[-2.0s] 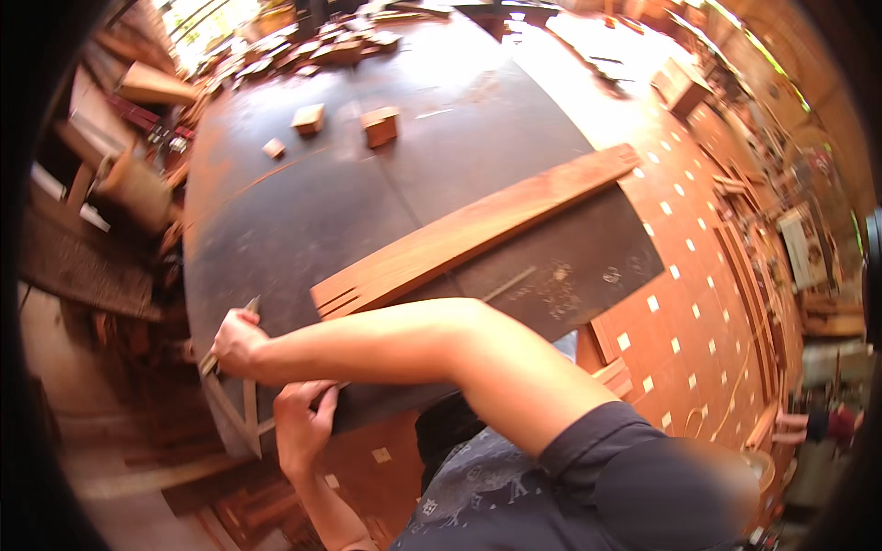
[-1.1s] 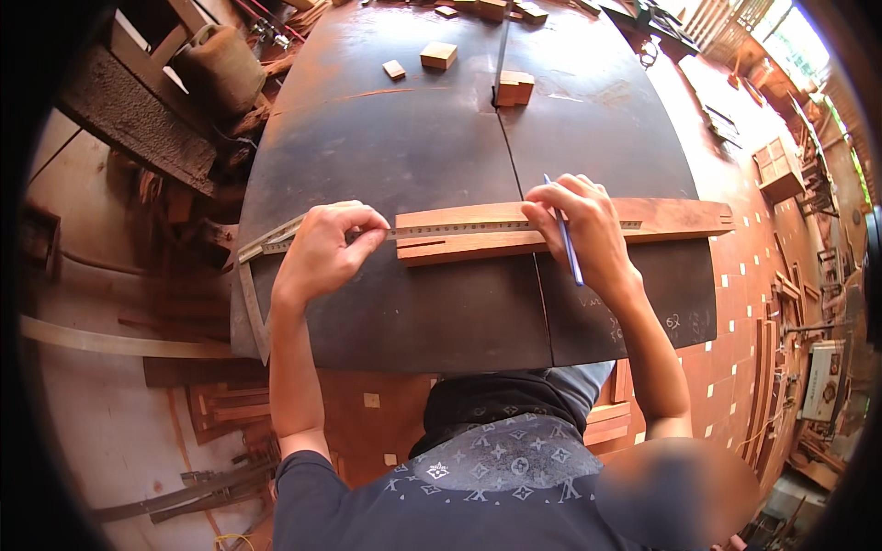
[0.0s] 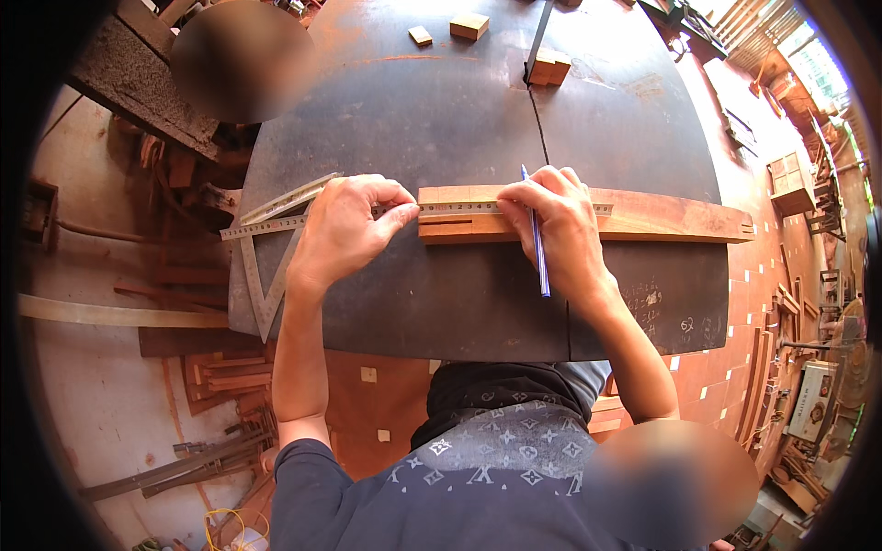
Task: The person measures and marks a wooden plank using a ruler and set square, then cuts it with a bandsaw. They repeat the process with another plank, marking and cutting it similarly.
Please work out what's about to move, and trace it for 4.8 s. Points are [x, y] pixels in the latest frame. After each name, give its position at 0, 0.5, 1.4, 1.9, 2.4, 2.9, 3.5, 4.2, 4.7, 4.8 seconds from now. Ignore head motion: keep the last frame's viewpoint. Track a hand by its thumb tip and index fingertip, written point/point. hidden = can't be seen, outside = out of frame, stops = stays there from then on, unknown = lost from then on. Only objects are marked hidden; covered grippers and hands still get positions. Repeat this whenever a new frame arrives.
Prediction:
long wooden plank with slotted ends: [604, 218] [604, 218] [604, 218] [604, 218] [604, 218] [597, 214] [580, 205] [509, 255] [541, 274] [541, 274]
steel ruler: [419, 209] [422, 210] [414, 211] [412, 211] [412, 210] [340, 220] [300, 226] [381, 166] [513, 244] [516, 245]
blue ballpoint pen: [536, 234] [541, 236] [518, 195] [513, 197] [513, 197] [727, 250] [734, 229] [654, 265] [680, 283] [681, 287]
left hand: [408, 209]/[402, 206] [408, 210]/[402, 209] [414, 210]/[403, 210] [417, 209]/[406, 210] [418, 206]/[406, 208] [324, 218]/[314, 236] [289, 262]/[281, 249] [338, 182]/[336, 170] [498, 242]/[481, 241] [501, 243]/[485, 242]
right hand: [507, 205]/[508, 202] [512, 204]/[513, 203] [461, 206]/[462, 206] [459, 209]/[462, 209] [459, 212]/[463, 209] [712, 214]/[720, 200] [723, 201]/[723, 206] [648, 231]/[649, 237] [666, 239]/[662, 229] [663, 243]/[661, 234]

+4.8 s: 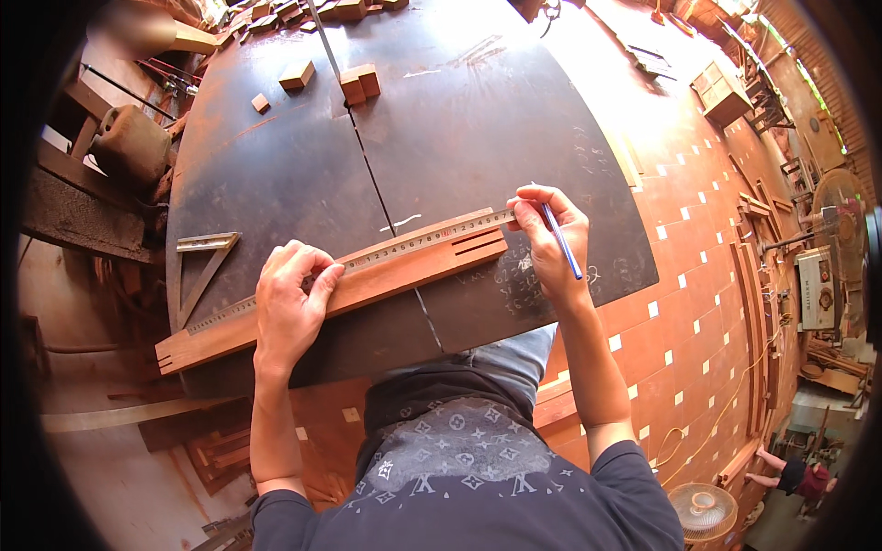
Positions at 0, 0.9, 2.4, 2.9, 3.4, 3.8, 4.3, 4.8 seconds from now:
long wooden plank with slotted ends: [349, 287] [349, 287] [349, 287] [349, 287] [349, 287] [283, 305] [285, 300] [288, 231]
steel ruler: [346, 263] [356, 273] [355, 274] [354, 275] [363, 327] [371, 343] stops
metal triangular set square: [198, 269] [198, 269] [198, 269] [198, 269] [198, 269] [198, 269] [207, 259] [176, 225]
blue ballpoint pen: [560, 237] [563, 244] [546, 227] [544, 229] [587, 233] [473, 251] [468, 245] [442, 199]
left hand: [336, 266]/[323, 270] [340, 278]/[331, 281] [339, 279]/[330, 283] [337, 279]/[329, 283] [354, 324]/[345, 330] [375, 345]/[367, 342] [215, 225]/[196, 239] [183, 199]/[160, 204]
right hand: [517, 200]/[514, 192] [520, 206]/[518, 201] [493, 234]/[495, 230] [492, 236]/[494, 232] [530, 200]/[531, 180] [438, 279]/[441, 218] [431, 271]/[437, 214] [405, 220]/[417, 168]

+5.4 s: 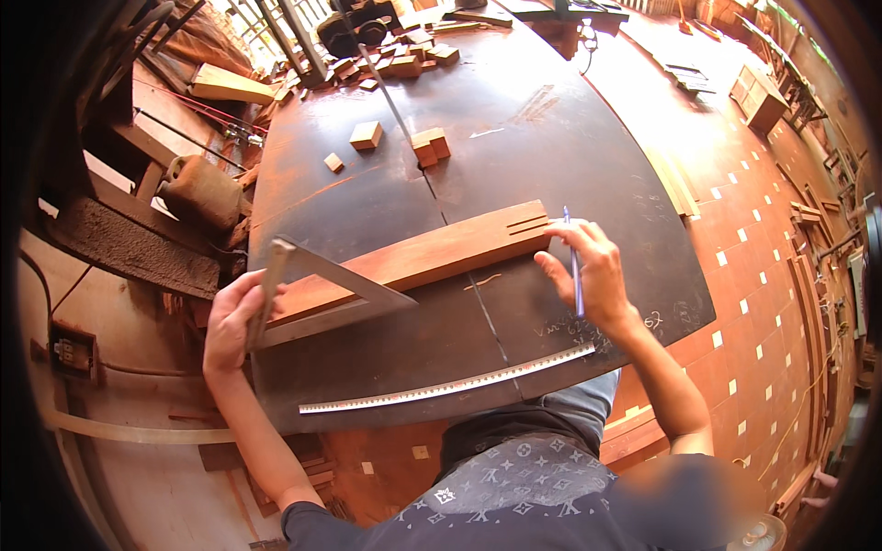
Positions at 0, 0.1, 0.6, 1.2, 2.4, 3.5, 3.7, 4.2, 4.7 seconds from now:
long wooden plank with slotted ends: [400, 264] [396, 268] [396, 268] [396, 268] [396, 268] [396, 268] [396, 268] [381, 266] [444, 260]
metal triangular set square: [314, 293] [352, 289] [490, 250] [494, 257] [493, 256] [460, 277] [449, 324] [449, 337] [390, 342]
blue ballpoint pen: [575, 267] [576, 277] [569, 317] [570, 324] [570, 231] [585, 262] [512, 274] [533, 278] [442, 276]
left hand: [260, 283]/[276, 272] [302, 264]/[319, 255] [467, 212]/[470, 214] [473, 222]/[452, 226] [476, 218]/[465, 223] [456, 228]/[440, 223] [446, 271]/[468, 246] [264, 270]/[248, 266] [294, 298]/[302, 307]
right hand: [542, 257]/[551, 233] [548, 258]/[554, 237] [537, 290]/[539, 278] [545, 294]/[543, 281] [536, 223]/[537, 228] [554, 223]/[551, 207] [455, 276]/[463, 213] [483, 284]/[483, 253] [411, 291]/[402, 268]

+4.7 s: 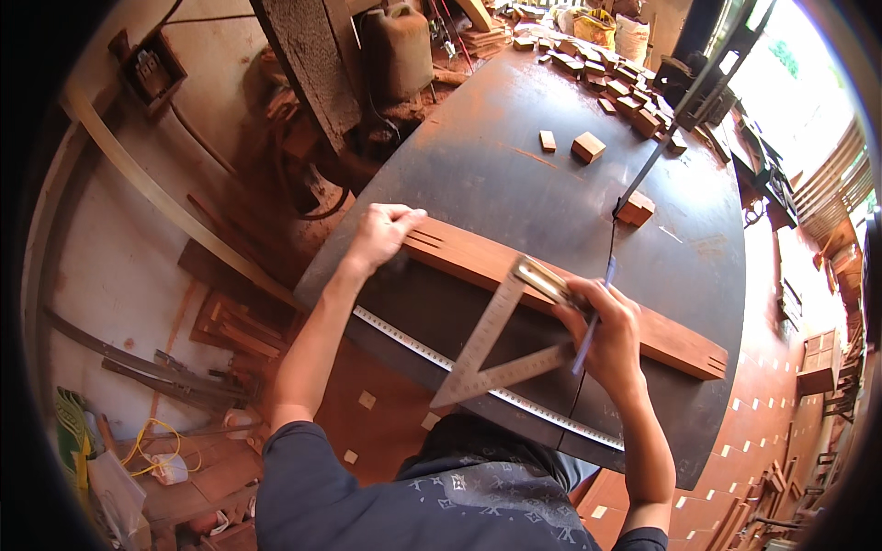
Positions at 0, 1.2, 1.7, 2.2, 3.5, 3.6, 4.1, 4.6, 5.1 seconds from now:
long wooden plank with slotted ends: [568, 295] [608, 331] stops
metal triangular set square: [513, 335] [502, 305] [501, 304] [501, 303] [504, 312] [504, 312] [503, 308] [514, 295] [490, 253]
blue ballpoint pen: [594, 320] [564, 269] [565, 267] [561, 258] [491, 219] [492, 220] [488, 218] [475, 234] [489, 284]
left hand: [422, 213]/[418, 224] [491, 287]/[500, 306] [490, 286]/[499, 307] [489, 288]/[500, 306] [488, 290]/[498, 310] [489, 290]/[498, 310] [485, 290]/[493, 306] [459, 284]/[466, 297] [421, 269]/[427, 289]
right hand: [559, 309]/[569, 287] [540, 268]/[545, 252] [540, 268]/[545, 253] [537, 251]/[539, 233] [468, 259]/[487, 255] [469, 257]/[487, 253] [467, 255]/[482, 250] [461, 261]/[467, 262] [479, 289]/[478, 276]

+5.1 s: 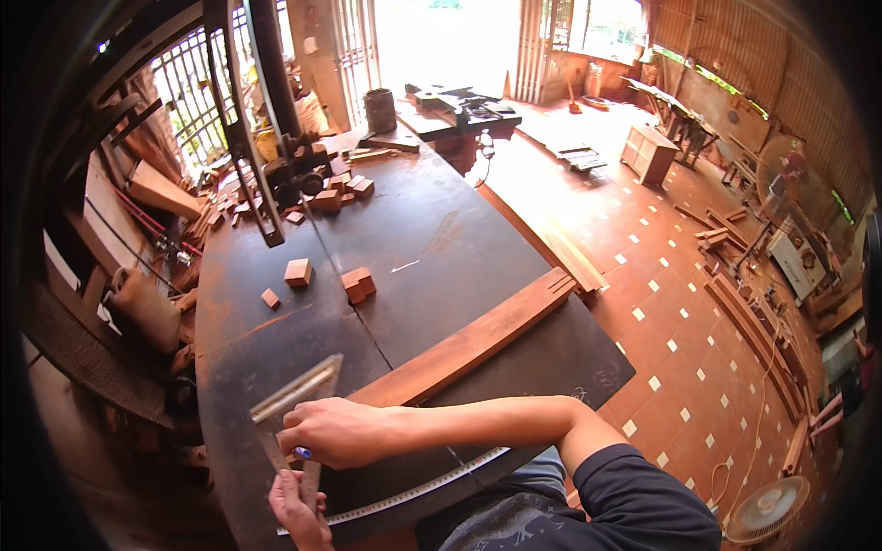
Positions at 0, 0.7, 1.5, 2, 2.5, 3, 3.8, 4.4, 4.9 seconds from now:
long wooden plank with slotted ends: [455, 355] [455, 355] [455, 355] [455, 355] [436, 369] [469, 278] [464, 284] [457, 271] [457, 271]
metal triangular set square: [300, 420] [236, 465] stops
blue ballpoint pen: [302, 452] [266, 467] [235, 449] stops
left hand: [278, 468]/[296, 476] [234, 497]/[252, 502] [245, 493]/[232, 493] [328, 521]/[306, 501] [295, 458]/[288, 454] [348, 341]/[345, 339] [343, 345]/[337, 349] [337, 331]/[331, 336] [337, 329]/[332, 332]
right hand: [306, 457]/[297, 450] [294, 473]/[300, 462] [249, 434]/[253, 434] [390, 471]/[389, 459] [451, 381]/[444, 336] [490, 280]/[496, 243] [464, 297]/[475, 255] [455, 284]/[465, 244] [456, 282]/[464, 241]

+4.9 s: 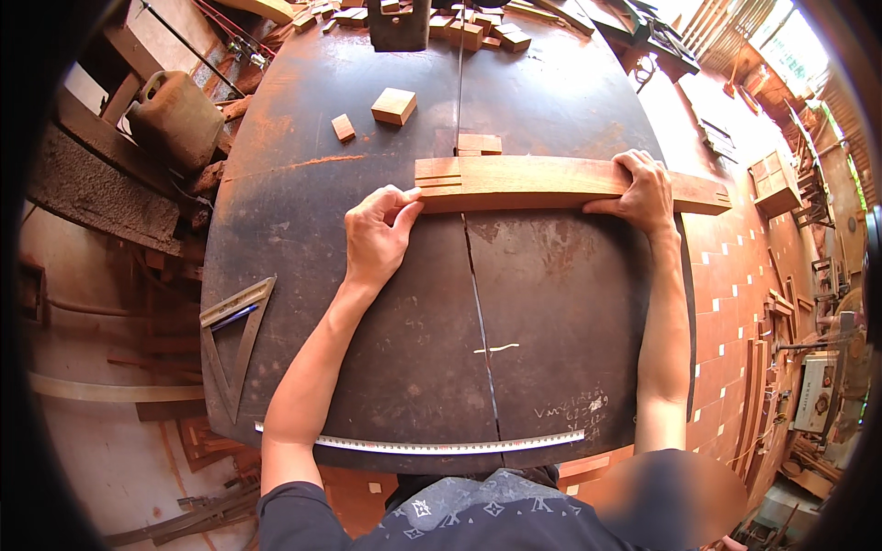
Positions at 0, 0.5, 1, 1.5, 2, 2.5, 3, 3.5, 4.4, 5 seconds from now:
right hand: [586, 207]/[617, 165] [568, 206]/[603, 163] stops

